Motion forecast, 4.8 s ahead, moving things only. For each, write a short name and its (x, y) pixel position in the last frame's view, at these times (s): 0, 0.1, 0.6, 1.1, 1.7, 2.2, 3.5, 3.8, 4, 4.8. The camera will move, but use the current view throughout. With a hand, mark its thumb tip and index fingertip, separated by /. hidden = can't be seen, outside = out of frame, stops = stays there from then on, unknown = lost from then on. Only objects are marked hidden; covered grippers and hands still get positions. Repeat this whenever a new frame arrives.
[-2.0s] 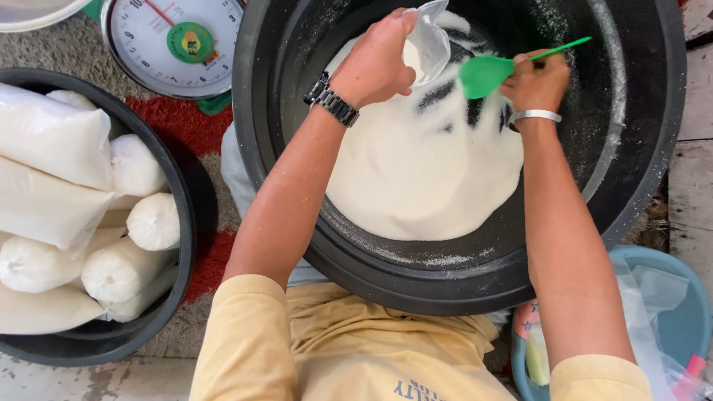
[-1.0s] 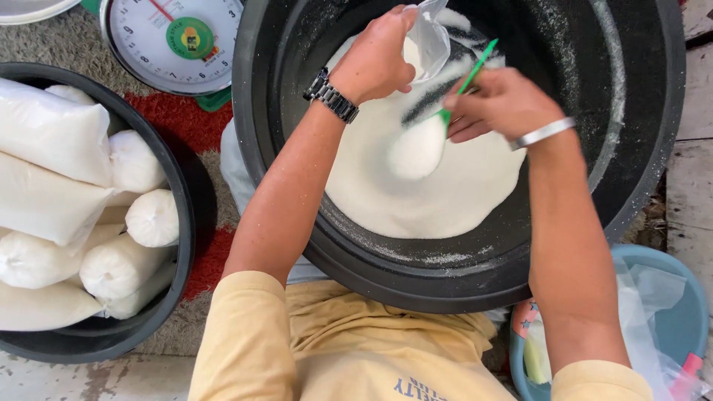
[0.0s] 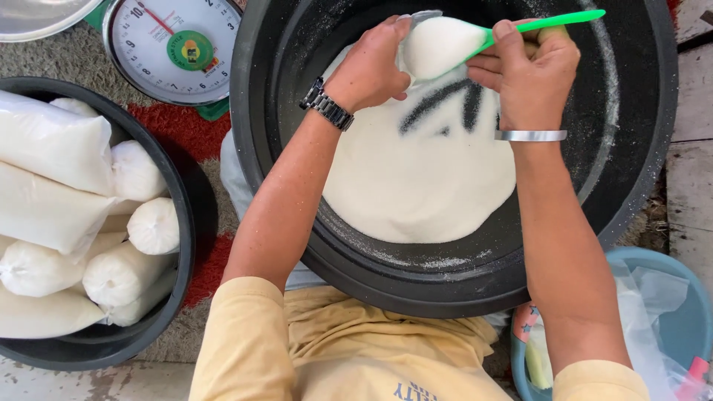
left hand: (397, 84)/(410, 22) (396, 85)/(408, 22) (396, 85)/(408, 21) (397, 86)/(410, 21) (400, 84)/(412, 21) (401, 84)/(415, 30) (401, 82)/(417, 21) (399, 79)/(414, 21) (400, 79)/(418, 20) (399, 77)/(424, 18)
right hand: (501, 26)/(504, 29) (498, 28)/(499, 30) (499, 22)/(503, 27) (497, 23)/(502, 28) (512, 21)/(514, 27) (511, 20)/(517, 24) (502, 26)/(513, 21) stops

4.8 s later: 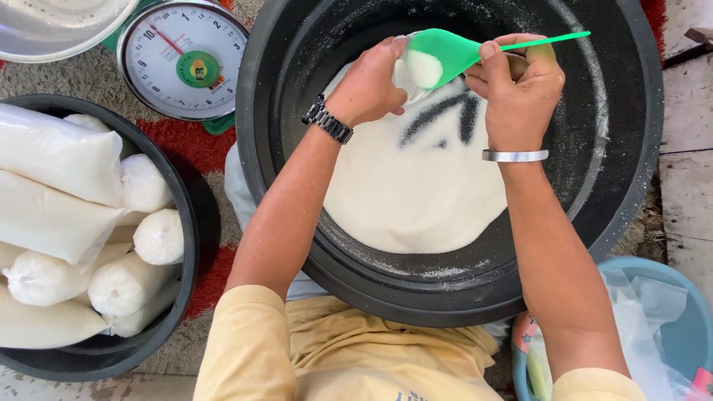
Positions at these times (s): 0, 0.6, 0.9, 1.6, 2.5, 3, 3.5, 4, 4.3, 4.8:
green plastic scoop: (470, 51) (466, 49) (463, 50) (513, 67) (400, 145) (429, 134) (488, 62) (470, 60) stops
left hand: (392, 97)/(414, 44) (394, 98)/(415, 45) (395, 95)/(410, 50) (389, 98)/(402, 52) (389, 100)/(398, 61) (388, 94)/(404, 57) (389, 102)/(400, 48) stops
right hand: (487, 48)/(494, 44) (478, 53)/(489, 42) (474, 56)/(488, 47) (531, 60)/(538, 59) (395, 149)/(398, 151) (436, 126)/(434, 120) (509, 54)/(507, 53) (481, 54)/(484, 55) stops

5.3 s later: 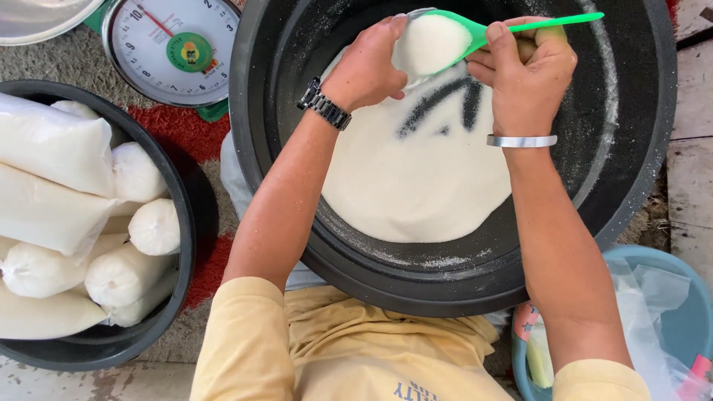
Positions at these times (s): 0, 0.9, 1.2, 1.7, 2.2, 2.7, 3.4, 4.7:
green plastic scoop: (479, 35) (478, 34) (474, 35) (464, 35) (511, 44) (467, 118) stops
small clear plastic bag of sugar: (405, 52) (407, 53) (411, 54) (412, 53) (417, 54) (432, 84) (475, 73) (419, 78)
left hand: (395, 82)/(407, 22) (393, 82)/(407, 26) (394, 85)/(408, 24) (397, 76)/(424, 12) (392, 75)/(405, 24) (410, 83)/(434, 67) (451, 80)/(464, 66) (481, 84)/(482, 91)
right hand: (496, 29)/(500, 29) (494, 28)/(502, 27) (486, 34)/(499, 26) (471, 42)/(487, 31) (526, 40)/(536, 30) (444, 72)/(445, 49) (516, 37)/(503, 40) (443, 88)/(439, 55)

